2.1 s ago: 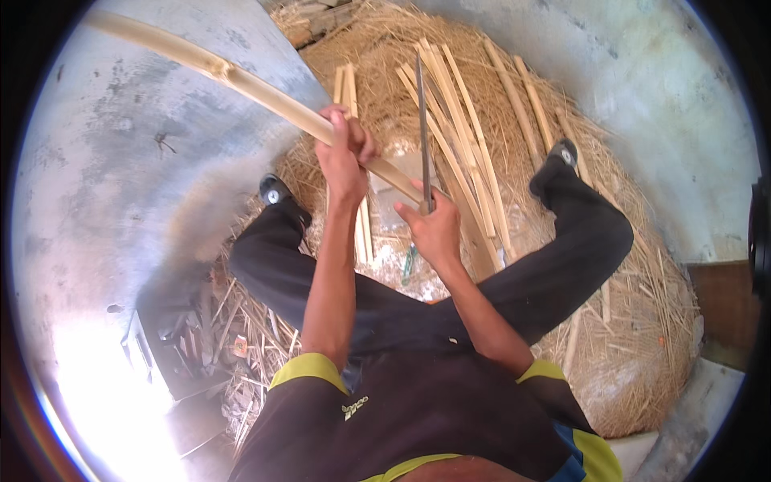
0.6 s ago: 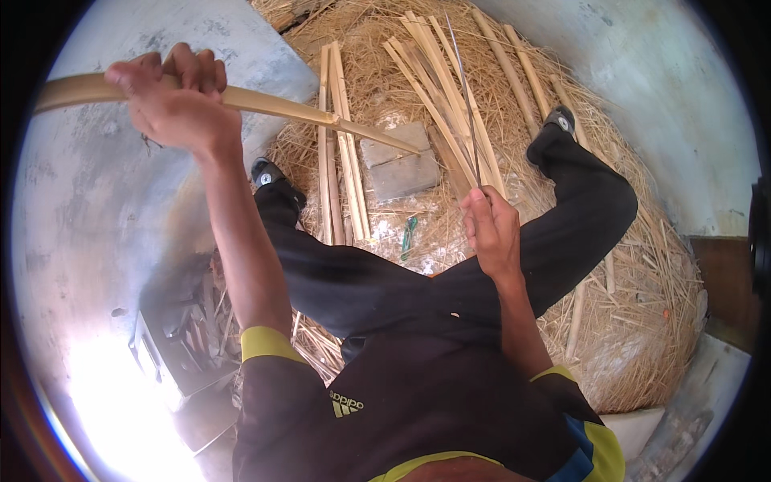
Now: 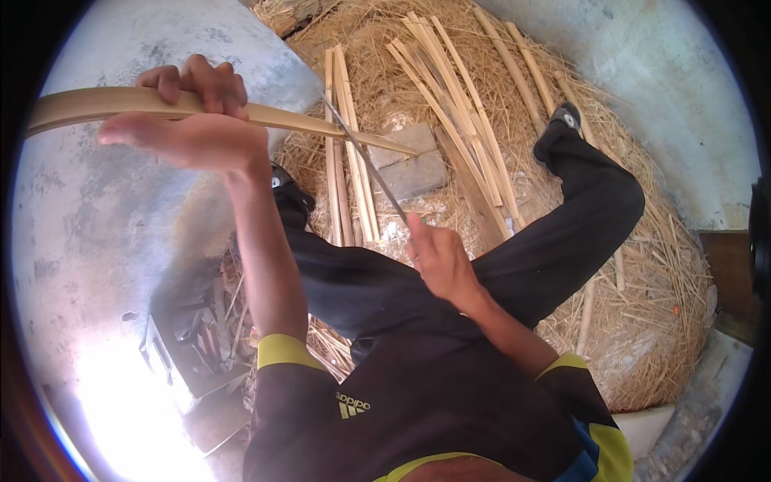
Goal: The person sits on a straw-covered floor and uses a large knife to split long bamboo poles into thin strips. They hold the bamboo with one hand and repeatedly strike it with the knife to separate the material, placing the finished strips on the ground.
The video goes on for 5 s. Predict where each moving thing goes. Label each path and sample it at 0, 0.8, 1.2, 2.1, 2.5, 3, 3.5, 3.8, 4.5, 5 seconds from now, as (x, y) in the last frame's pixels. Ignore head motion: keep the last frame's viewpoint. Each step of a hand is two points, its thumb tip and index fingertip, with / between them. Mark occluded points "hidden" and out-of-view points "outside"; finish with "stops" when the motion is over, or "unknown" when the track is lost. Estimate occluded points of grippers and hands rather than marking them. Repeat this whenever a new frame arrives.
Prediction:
large knife: (373, 171) (473, 111) (437, 109) (434, 174) (392, 171) (383, 174) (389, 171) (373, 105) (403, 177) (384, 173)
long split bamboo strip: (247, 112) (239, 103) (251, 110) (240, 121) (260, 108) (268, 116) (268, 118) (257, 138) (252, 126) (251, 129)
left hand: (97, 155)/(180, 91) (118, 127)/(214, 65) (111, 150)/(205, 80) (106, 158)/(191, 99) (106, 181)/(213, 89) (102, 172)/(204, 101) (107, 180)/(198, 111) (113, 202)/(197, 130) (110, 168)/(192, 120) (100, 186)/(184, 124)
right hand: (415, 217)/(417, 254) (474, 190)/(433, 212) (468, 176)/(453, 221) (448, 195)/(451, 213) (423, 187)/(424, 223) (406, 193)/(418, 223) (415, 200)/(414, 245) (414, 178)/(417, 222) (413, 197)/(418, 225) (401, 199)/(414, 227)

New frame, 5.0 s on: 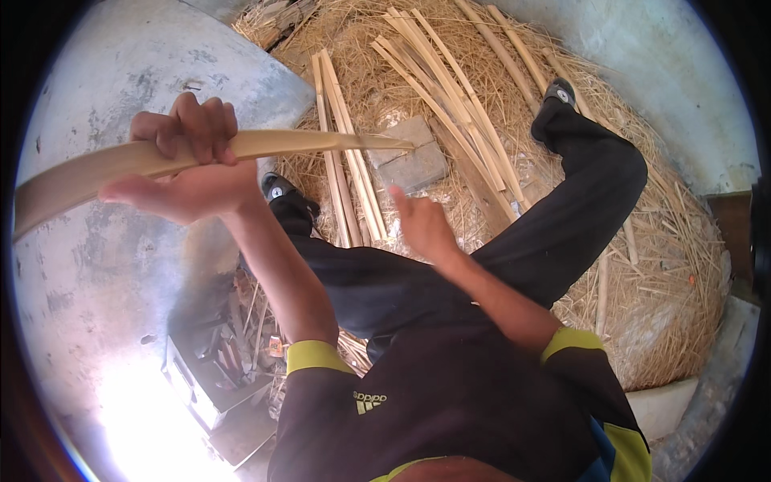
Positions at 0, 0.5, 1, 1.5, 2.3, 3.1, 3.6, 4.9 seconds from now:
large knife: (378, 171) (404, 174) (386, 195) (356, 113) (350, 115) (453, 113) (350, 128) (439, 18)
long split bamboo strip: (235, 145) (235, 138) (228, 134) (239, 145) (230, 145) (246, 151) (288, 138) (490, 56)
left hand: (101, 214)/(172, 148) (101, 157)/(163, 158) (96, 156)/(160, 139) (106, 175)/(166, 158) (123, 126)/(169, 155) (89, 180)/(132, 171) (141, 92)/(179, 97) (384, 217)/(366, 221)
right hand: (398, 194)/(416, 221) (411, 187)/(412, 216) (412, 212)/(422, 246) (395, 195)/(398, 228) (395, 178)/(402, 226) (447, 164)/(448, 191) (342, 179)/(370, 163) (448, 48)/(461, 52)

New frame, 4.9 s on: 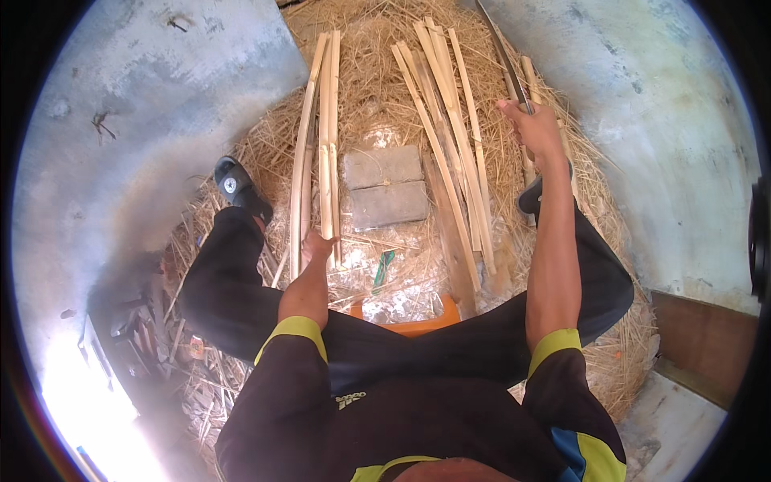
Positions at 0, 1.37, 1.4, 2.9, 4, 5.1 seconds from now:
large knife: (508, 66) (366, 151) (362, 151) (370, 183) (442, 153) (392, 207)
long split bamboo strip: (325, 139) (179, 211) (180, 212) (184, 197) (278, 196) (310, 183)
right hand: (501, 103)/(510, 112) (389, 229)/(401, 207) (386, 228)/(399, 207) (409, 226)/(414, 270) (467, 222)/(430, 273) (402, 238)/(391, 278)

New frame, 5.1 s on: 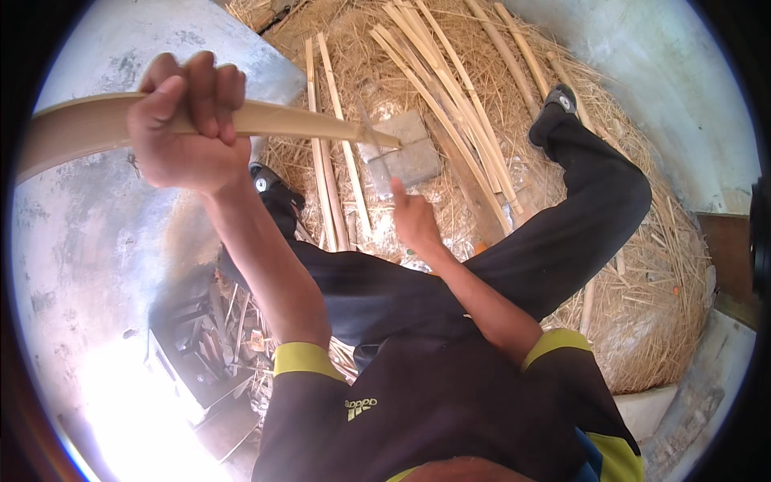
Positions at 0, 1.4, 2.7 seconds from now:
large knife: (381, 157) (379, 148) (394, 165)
long split bamboo strip: (241, 117) (192, 151) (208, 143)
left hand: (166, 84)/(172, 121) (153, 108)/(173, 142) (158, 124)/(165, 158)
right hand: (394, 180)/(399, 221) (401, 157)/(405, 203) (405, 187)/(408, 221)

